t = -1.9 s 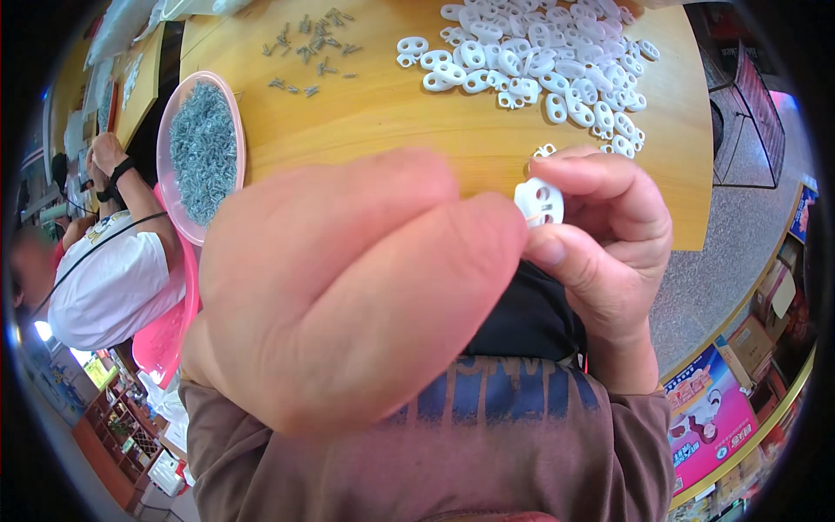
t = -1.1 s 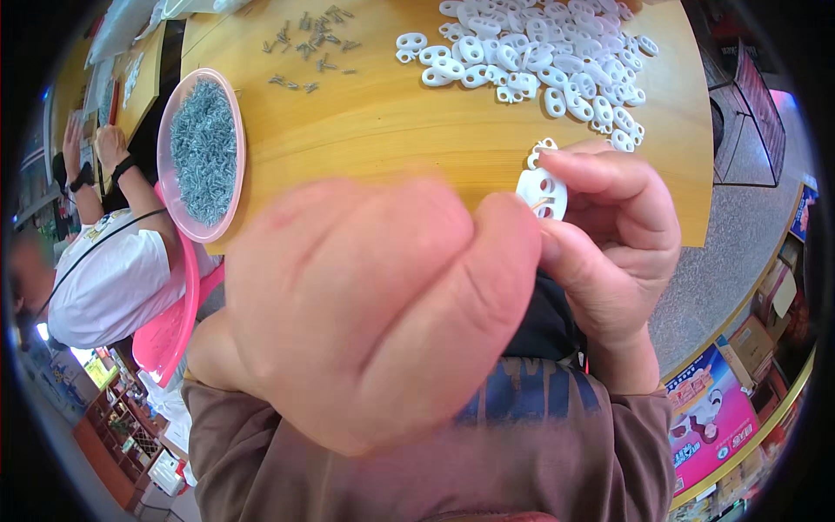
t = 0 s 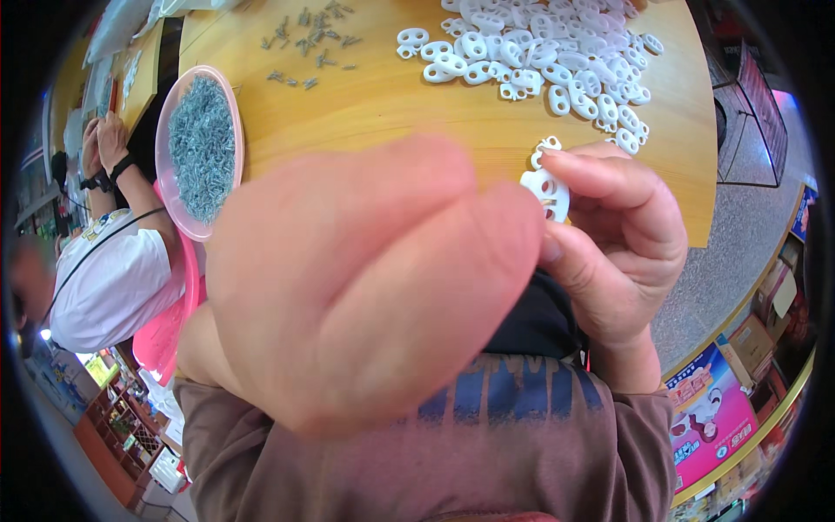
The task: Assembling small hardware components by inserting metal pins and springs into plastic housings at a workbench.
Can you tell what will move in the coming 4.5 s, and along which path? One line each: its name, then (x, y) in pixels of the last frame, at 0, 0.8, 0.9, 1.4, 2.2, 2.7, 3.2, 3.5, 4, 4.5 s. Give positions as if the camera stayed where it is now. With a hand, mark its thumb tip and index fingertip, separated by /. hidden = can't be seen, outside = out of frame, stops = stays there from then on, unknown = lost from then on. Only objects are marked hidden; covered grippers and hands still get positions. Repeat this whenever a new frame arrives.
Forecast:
white two-hole cord lock: (547, 197) (567, 198) (568, 199) (570, 200) (570, 214) (568, 208) (539, 192) (525, 205) (522, 206) (532, 212)
wooden toothpick: hidden (478, 209) (498, 223) (426, 154) (435, 160) (437, 150) hidden hidden hidden hidden
left hand: (448, 201)/(480, 189) (407, 208)/(422, 210) (418, 228)/(443, 228) (391, 165)/(402, 157) (409, 174)/(418, 155) (407, 170)/(411, 149) (450, 208)/(460, 149) (495, 233)/(491, 159) (500, 247)/(484, 158) (506, 244)/(496, 161)
right hand: (528, 258)/(556, 169) (562, 241)/(569, 142) (562, 240)/(573, 144) (576, 241)/(569, 139) (567, 249)/(581, 170) (569, 245)/(567, 151) (551, 217)/(558, 148) (541, 240)/(549, 164) (528, 257)/(533, 178) (544, 253)/(543, 178)

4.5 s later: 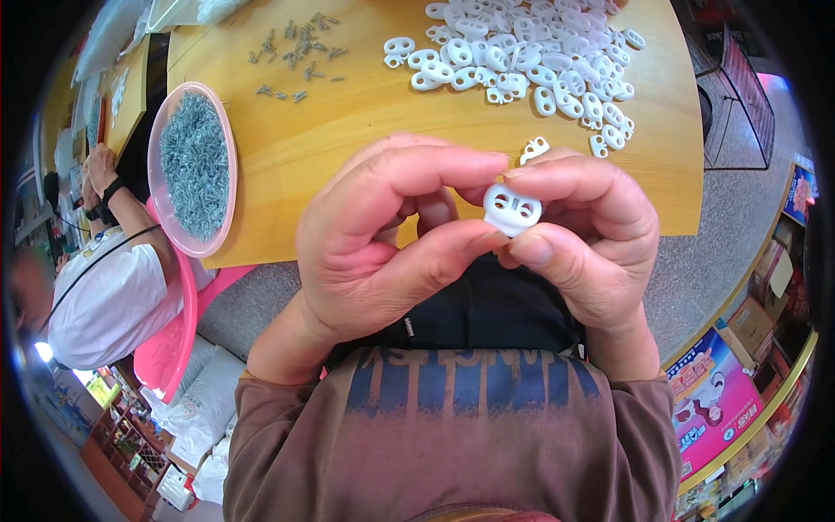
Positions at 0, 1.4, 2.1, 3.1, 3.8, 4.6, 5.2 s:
white two-hole cord lock: (511, 210) (494, 187) (465, 164) hidden hidden hidden hidden
left hand: (489, 242)/(475, 163) (472, 233)/(461, 147) (462, 207)/(452, 111) unknown
right hand: (526, 248)/(520, 177) (514, 222)/(499, 141) (498, 184)/(480, 125) (452, 283)/(439, 273) (448, 252)/(439, 241) (454, 235)/(447, 217) (486, 199)/(452, 188)

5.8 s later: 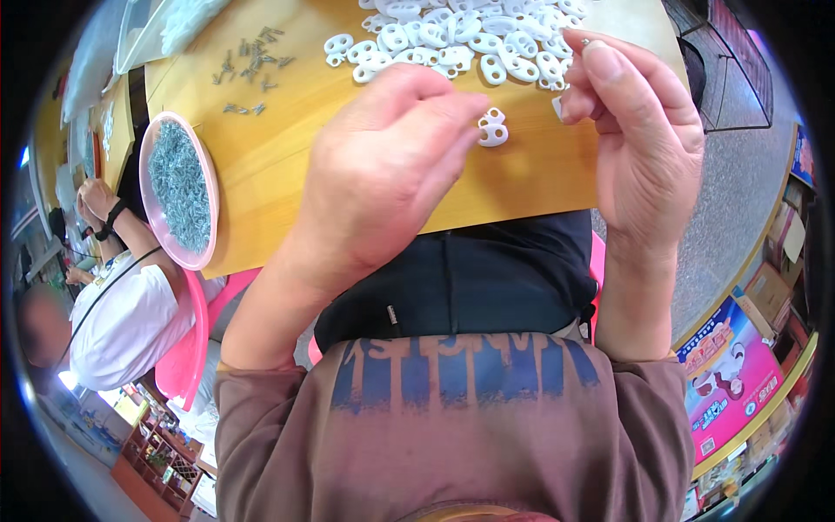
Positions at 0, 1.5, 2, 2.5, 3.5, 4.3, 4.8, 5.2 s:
small metal coil spring: (587, 42) (496, 77) hidden hidden hidden (467, 113) (471, 117) (471, 119)
white cord lock plunger: (493, 117) hidden (472, 126) (468, 122) (466, 113) (445, 106) (450, 109) (451, 111)
white oval two-hole housing: (492, 134) hidden hidden (479, 105) (478, 95) stops
left hand: (458, 132)/(476, 105) (463, 123)/(476, 98) (462, 132)/(449, 114) (451, 133)/(441, 118) (465, 136)/(453, 97) (419, 118)/(427, 91) (427, 123)/(431, 94) (429, 129)/(433, 98)
right hand: (617, 59)/(579, 37) (528, 84)/(498, 73) (532, 79)/(501, 68) (508, 93)/(496, 74) (509, 109)/(478, 106) (501, 117)/(463, 108) (497, 127)/(465, 112) (499, 130)/(467, 115)

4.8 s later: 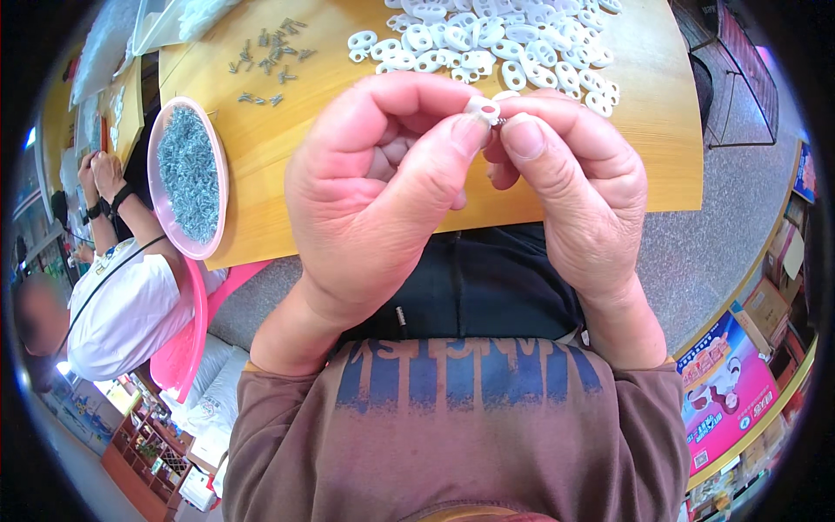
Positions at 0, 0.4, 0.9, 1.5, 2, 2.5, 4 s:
small metal coil spring: (501, 121) (501, 124) (499, 133) (503, 125) (500, 133) (492, 135) (420, 116)
white cord lock plunger: (483, 112) (484, 114) (486, 123) (479, 113) (486, 125) (468, 125) (400, 115)
left hand: (461, 124)/(466, 96) (463, 130)/(468, 100) (464, 142)/(468, 118) (461, 129)/(461, 97) (475, 144)/(470, 104) (449, 140)/(454, 112) (387, 123)/(402, 100)
right hand: (528, 133)/(496, 117) (531, 136)/(498, 119) (516, 143)/(501, 125) (525, 142)/(505, 109) (520, 146)/(510, 124) (524, 153)/(501, 127) (608, 114)/(605, 93)

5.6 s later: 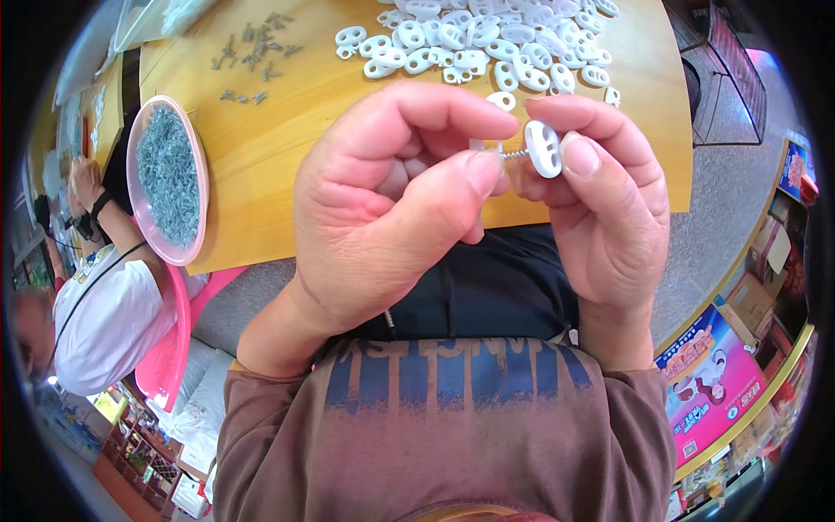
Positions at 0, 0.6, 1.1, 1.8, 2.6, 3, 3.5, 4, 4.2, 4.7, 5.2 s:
small metal coil spring: (514, 154) (506, 155) (515, 149) (505, 138) (506, 148) (503, 148) (494, 151) (502, 153) (501, 155) (511, 153) (520, 152)
white oval two-hole housing: (543, 149) (532, 150) (539, 144) (542, 136) (549, 137) (531, 144) (519, 147) (523, 152) (522, 153) (510, 153) (520, 152)
left hand: (480, 160)/(489, 118) (475, 163)/(485, 120) (497, 181)/(494, 105) (471, 166)/(481, 105) (457, 154)/(484, 123) (453, 140)/(477, 129) (455, 143)/(468, 135) (466, 143)/(479, 135) (472, 145)/(481, 136) (468, 143)/(482, 136) (472, 167)/(487, 127)
right hand: (585, 143)/(542, 102) (574, 152)/(536, 107) (583, 146)/(545, 101) (582, 139)/(549, 93) (592, 141)/(556, 95) (570, 146)/(539, 100) (559, 153)/(531, 103) (548, 165)/(536, 123) (549, 167)/(537, 124) (536, 164)/(520, 122) (545, 181)/(529, 107)

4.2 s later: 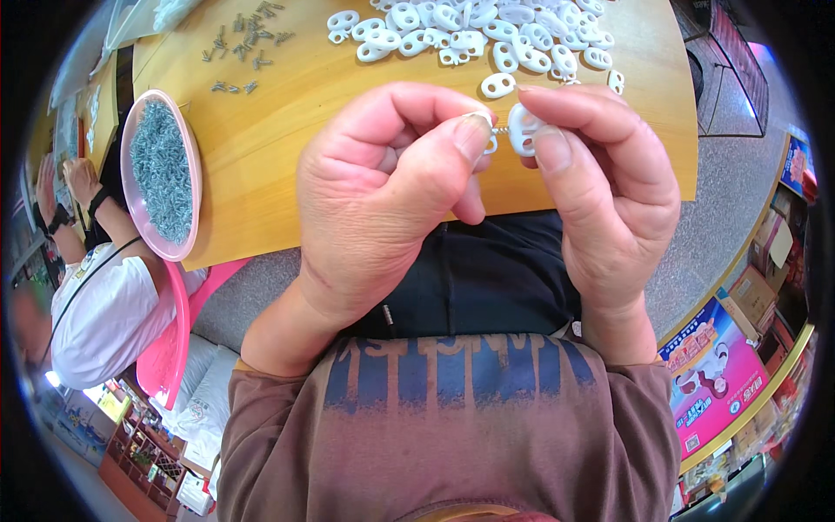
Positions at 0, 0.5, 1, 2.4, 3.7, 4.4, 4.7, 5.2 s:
small metal coil spring: (501, 130) (511, 129) (521, 127) (530, 133) (516, 153) (519, 170) hidden hidden
white cord lock plunger: (485, 132) (487, 129) (489, 127) (510, 156) (508, 178) (511, 196) (506, 201) (491, 203)
white oval two-hole housing: (523, 129) (510, 129) (521, 127) (528, 132) (516, 154) (517, 171) (513, 180) (496, 190)
left hand: (470, 120)/(479, 113) (465, 118)/(480, 112) (469, 142)/(485, 102) (482, 164)/(471, 121) (474, 203)/(478, 138) (477, 219)/(475, 150) (472, 224)/(477, 159) (471, 223)/(474, 179)
right hand: (552, 143)/(539, 98) (538, 141)/(520, 97) (548, 157)/(529, 80) (574, 168)/(539, 97) (525, 212)/(507, 124) (529, 246)/(510, 144) (522, 238)/(509, 153) (517, 238)/(501, 178)

